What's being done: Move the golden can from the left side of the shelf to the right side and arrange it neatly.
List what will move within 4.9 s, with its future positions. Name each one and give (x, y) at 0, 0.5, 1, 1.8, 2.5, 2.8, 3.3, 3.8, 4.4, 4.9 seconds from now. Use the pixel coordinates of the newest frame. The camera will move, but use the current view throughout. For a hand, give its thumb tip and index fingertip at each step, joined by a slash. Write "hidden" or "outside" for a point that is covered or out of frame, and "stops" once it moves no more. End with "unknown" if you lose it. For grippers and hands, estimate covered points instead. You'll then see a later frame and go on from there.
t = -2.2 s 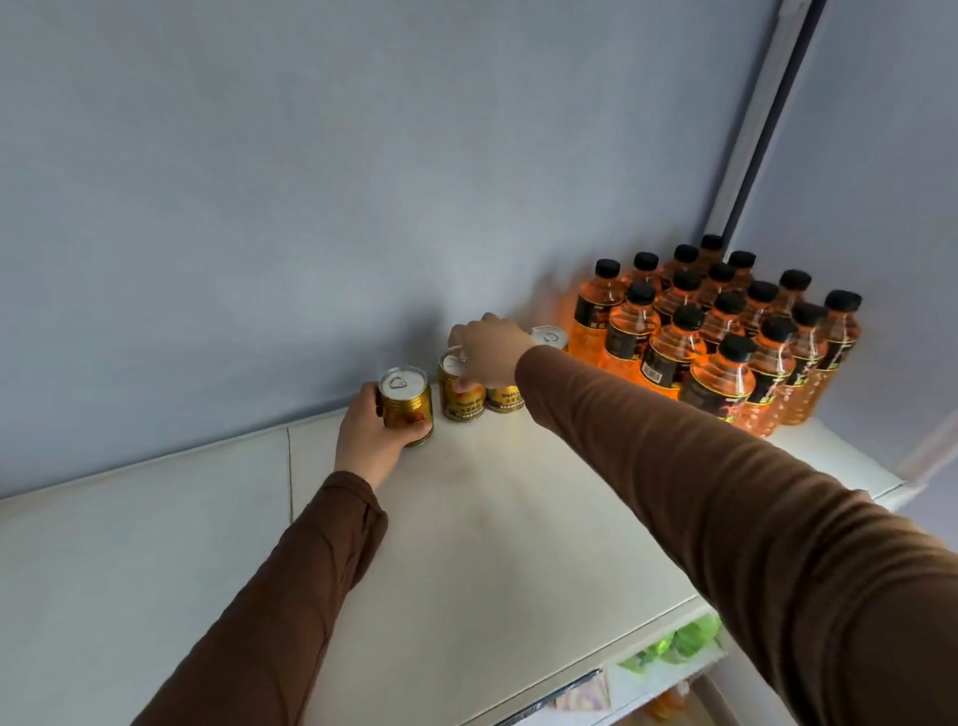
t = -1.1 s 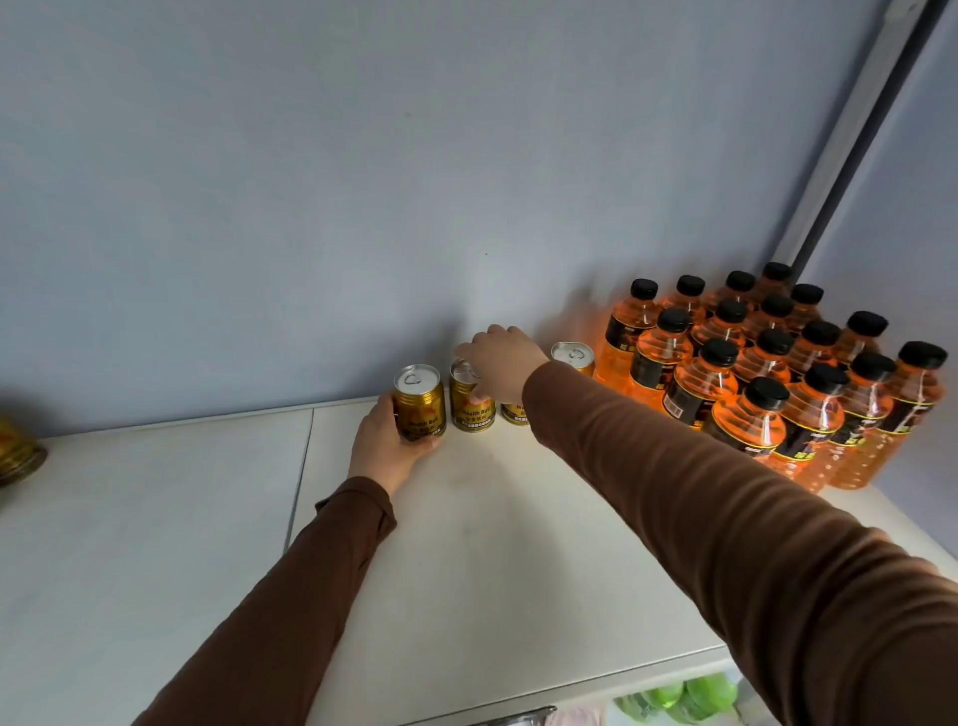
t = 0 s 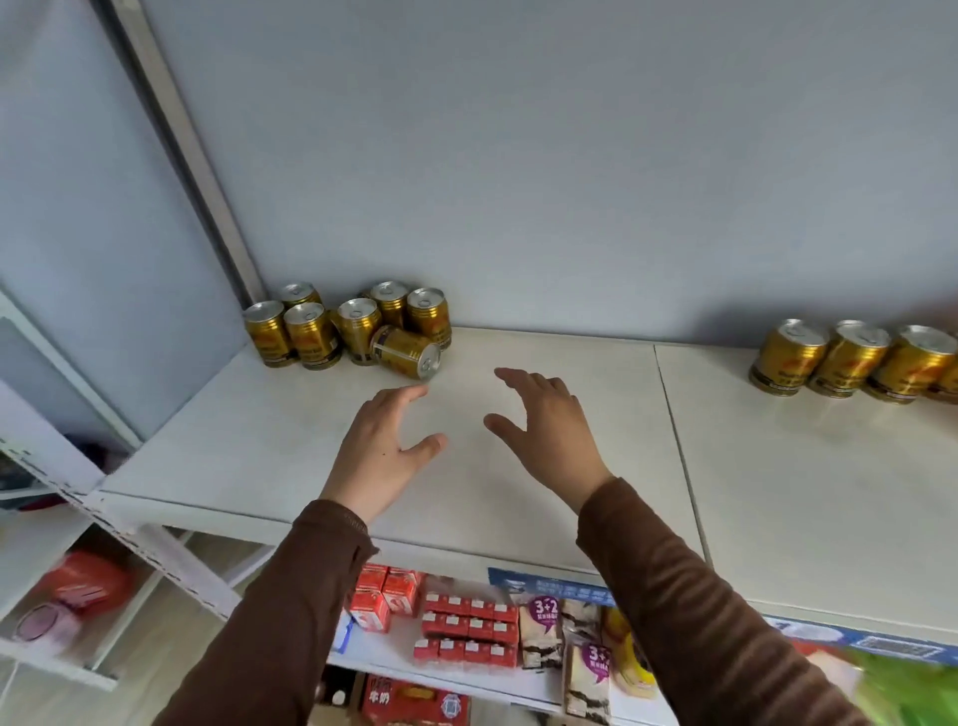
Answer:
golden can: (358, 328) (358, 328) (367, 339) (381, 360) (607, 413) (811, 475) outside (935, 399) (943, 396) (949, 393)
golden can: (404, 352) (404, 352) (427, 347) (445, 370) (684, 456) (951, 546) outside outside outside outside
left hand: (440, 432)/(426, 384) (370, 362)/(351, 321) (377, 318)/(370, 299) (394, 388)/(381, 344) (609, 461)/(607, 401) (828, 537)/(805, 462) outside/(951, 425) outside/(911, 384) outside/(915, 390) outside/(917, 393)
right hand: (489, 415)/(500, 371) (412, 389)/(436, 336) (422, 356)/(447, 328) (428, 365)/(455, 330) (670, 446)/(714, 409) (939, 536)/outside outside outside outside outside

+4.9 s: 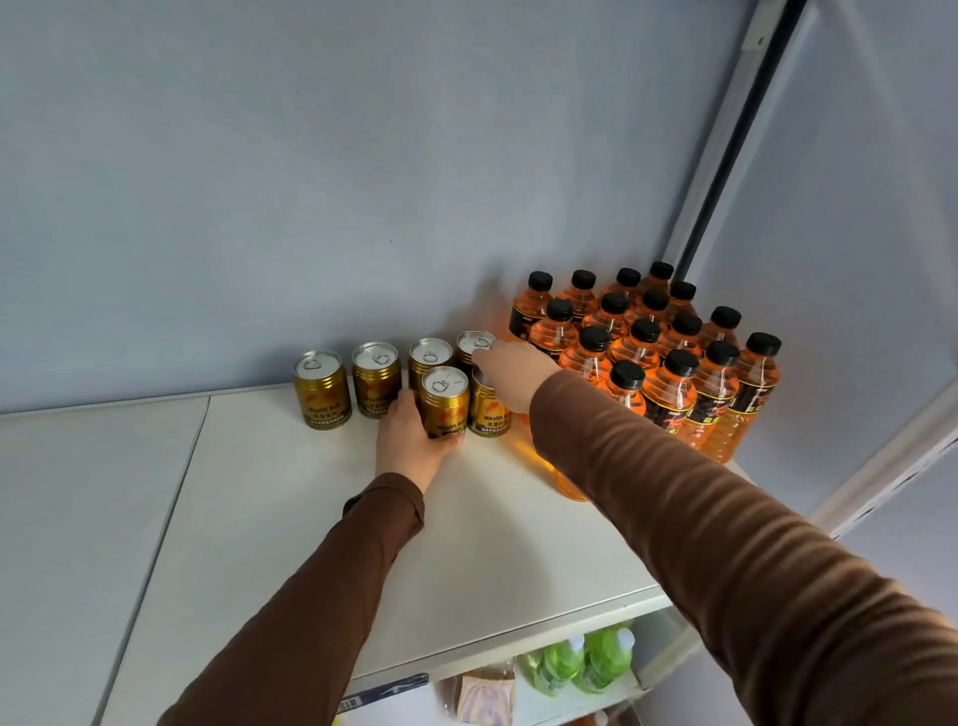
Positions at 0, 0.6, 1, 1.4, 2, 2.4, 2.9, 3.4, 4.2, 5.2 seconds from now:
golden can: (443, 401) (431, 418) stops
golden can: outside outside outside outside outside outside outside outside (196, 588) (328, 419)
golden can: outside outside outside outside outside outside outside outside (304, 639) (380, 420)
left hand: (468, 436)/(428, 404) (393, 472)/(366, 415) (152, 579)/(126, 510) outside outside outside outside outside (206, 661)/(214, 570) (359, 452)/(323, 412)
right hand: (504, 372)/(487, 361) (437, 426)/(429, 391) (220, 531)/(220, 479) outside outside outside outside outside (261, 650)/(339, 565) (376, 421)/(388, 385)

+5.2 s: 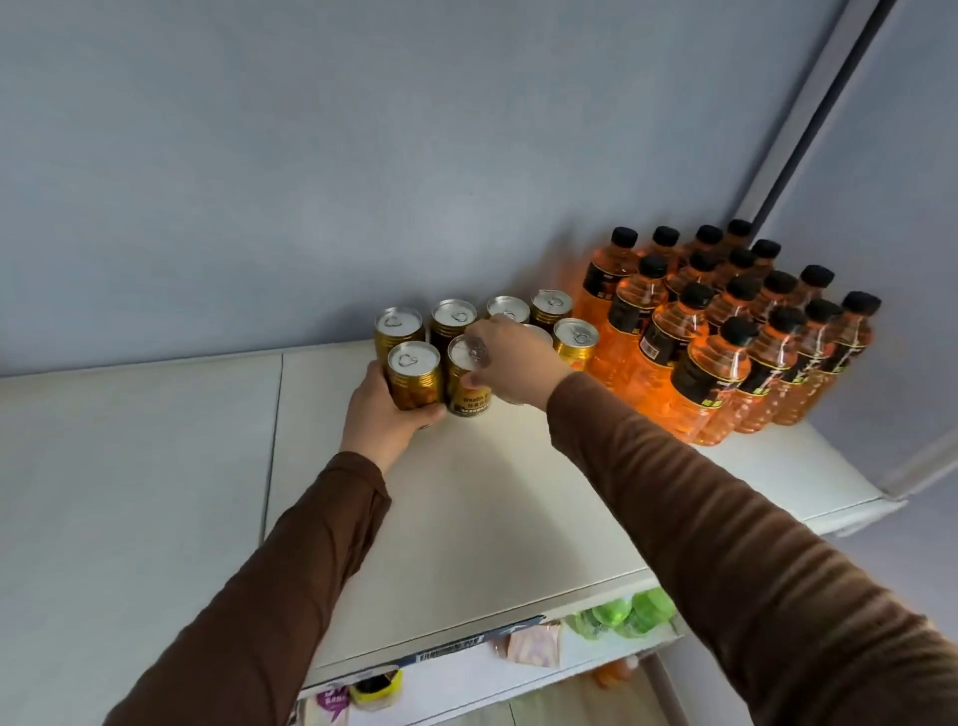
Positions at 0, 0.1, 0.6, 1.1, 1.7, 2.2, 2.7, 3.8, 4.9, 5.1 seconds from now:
left hand: (446, 408)/(405, 369) (447, 410)/(408, 369) (440, 417)/(404, 379) (433, 421)/(411, 377) (438, 418)/(399, 382) (382, 449)/(362, 389) outside outside outside outside
right hand: (465, 378)/(473, 342) (469, 375)/(474, 345) (480, 373)/(446, 335) (477, 367)/(456, 331) (472, 371)/(460, 338) (457, 378)/(440, 336) (75, 543)/(64, 463) outside outside outside

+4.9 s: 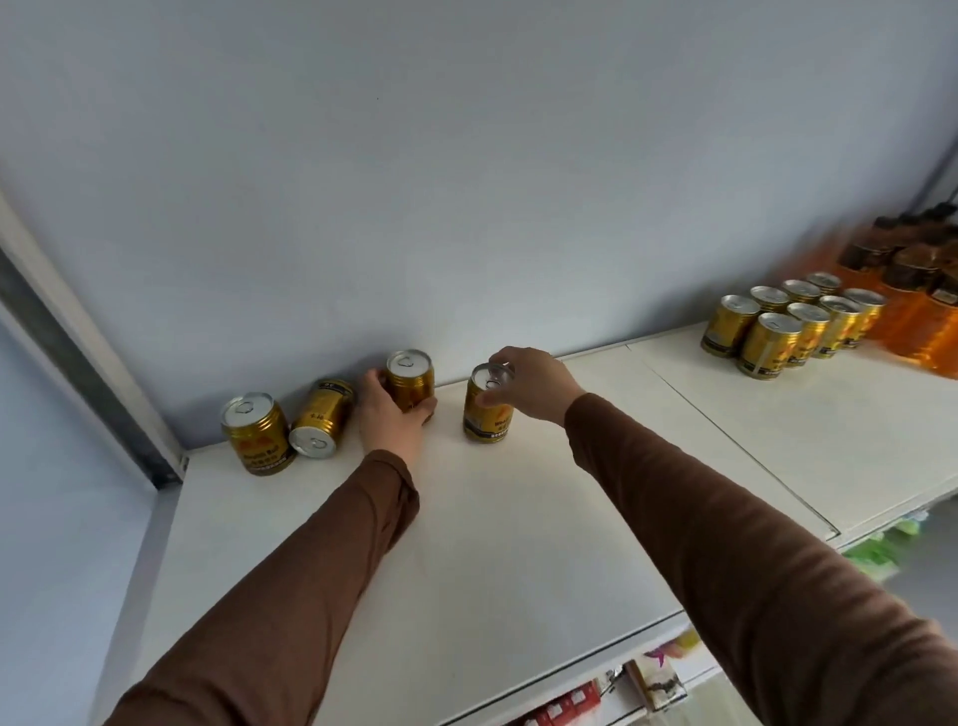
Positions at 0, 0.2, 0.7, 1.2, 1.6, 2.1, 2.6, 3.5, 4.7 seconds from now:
golden can: (409, 383) (462, 385) (779, 411) outside (952, 376) (874, 351) stops
golden can: (488, 404) (545, 406) (857, 454) outside outside (906, 345) stops
left hand: (435, 400)/(390, 374) (488, 409)/(450, 372) (800, 451)/(768, 390) outside outside/(930, 357) (898, 368)/(852, 340) (890, 376)/(846, 342) (890, 373)/(847, 348) (671, 497)/(632, 459)
right hand: (481, 396)/(491, 366) (537, 398)/(553, 370) (863, 439)/(893, 406) outside outside (916, 332)/(919, 320) (928, 305)/(906, 301) (914, 318)/(887, 306) (727, 445)/(692, 405)

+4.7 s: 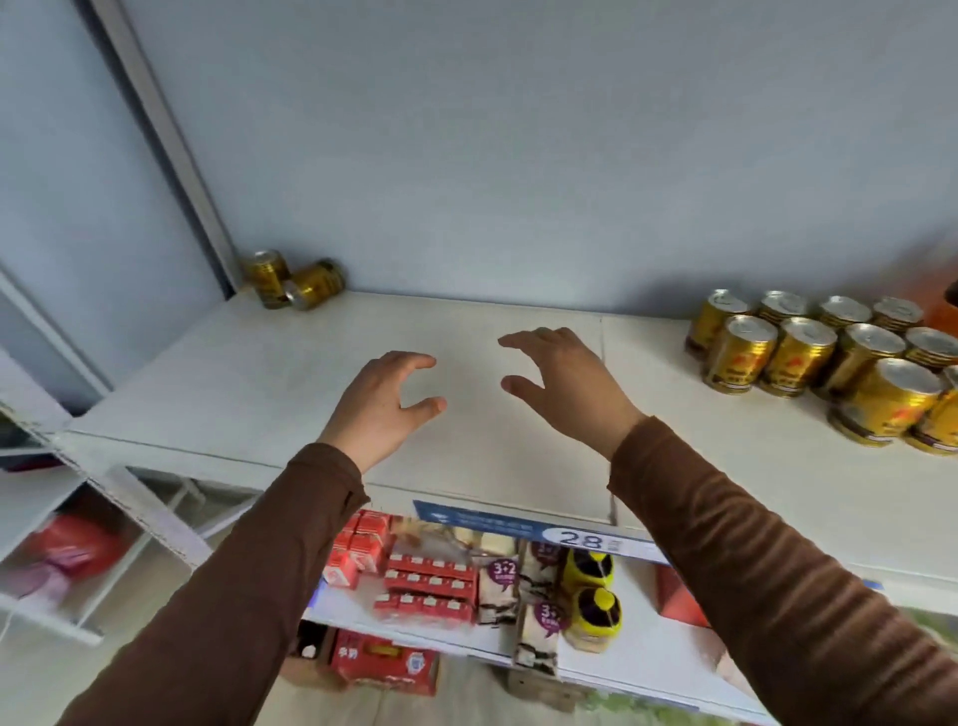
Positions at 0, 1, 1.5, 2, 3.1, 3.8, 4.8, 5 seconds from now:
golden can: (269, 278) (269, 278) (277, 280) (355, 292) (760, 421) (753, 390) (768, 394) (767, 396)
golden can: (314, 284) (277, 279) (284, 277) (357, 299) (894, 468) (838, 391) (848, 398) (842, 398)
left hand: (440, 400)/(433, 363) (276, 304)/(244, 269) (288, 302)/(279, 278) (358, 326)/(355, 290) (776, 468)/(751, 402) (777, 425)/(745, 377) (785, 381)/(773, 357) (790, 380)/(773, 351)
right hand: (504, 377)/(502, 337) (319, 294)/(297, 272) (314, 302)/(301, 266) (386, 309)/(417, 285) (859, 446)/(912, 422) (809, 381)/(847, 367) (840, 380)/(825, 361) (837, 383)/(819, 362)

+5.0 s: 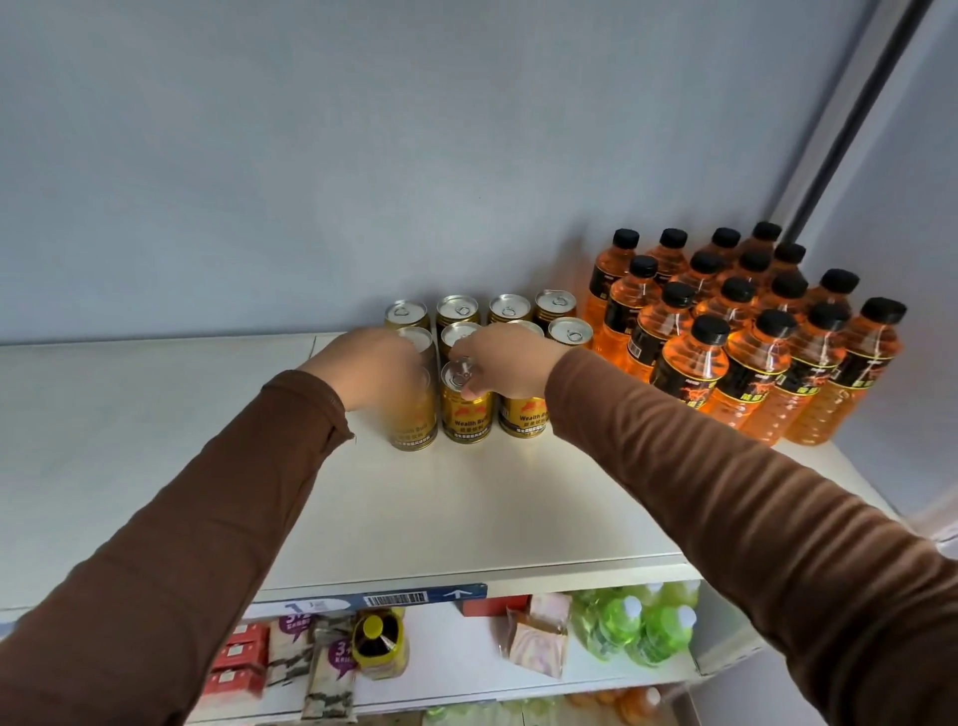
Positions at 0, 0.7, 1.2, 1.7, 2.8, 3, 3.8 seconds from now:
golden can: (410, 410) (393, 378) (393, 378) (393, 378) (393, 378) (393, 378) hidden
orange drink bottle with black cap: (686, 374) (686, 374) (686, 374) (686, 374) (690, 396) (692, 396) (704, 402)
orange drink bottle with black cap: (795, 373) (795, 373) (795, 373) (795, 373) (808, 382) (800, 381) (851, 394)
left hand: (424, 392)/(420, 362) (546, 394)/(547, 357) (546, 394)/(561, 338) (748, 335)/(768, 285) (729, 343)/(715, 307) (723, 342)/(710, 314) (700, 373)/(692, 290)
right hand: (462, 389)/(458, 367) (584, 372)/(576, 357) (585, 368)/(579, 339) (868, 304)/(848, 278) (842, 311)/(810, 289) (839, 319)/(804, 295) (864, 330)/(839, 281)

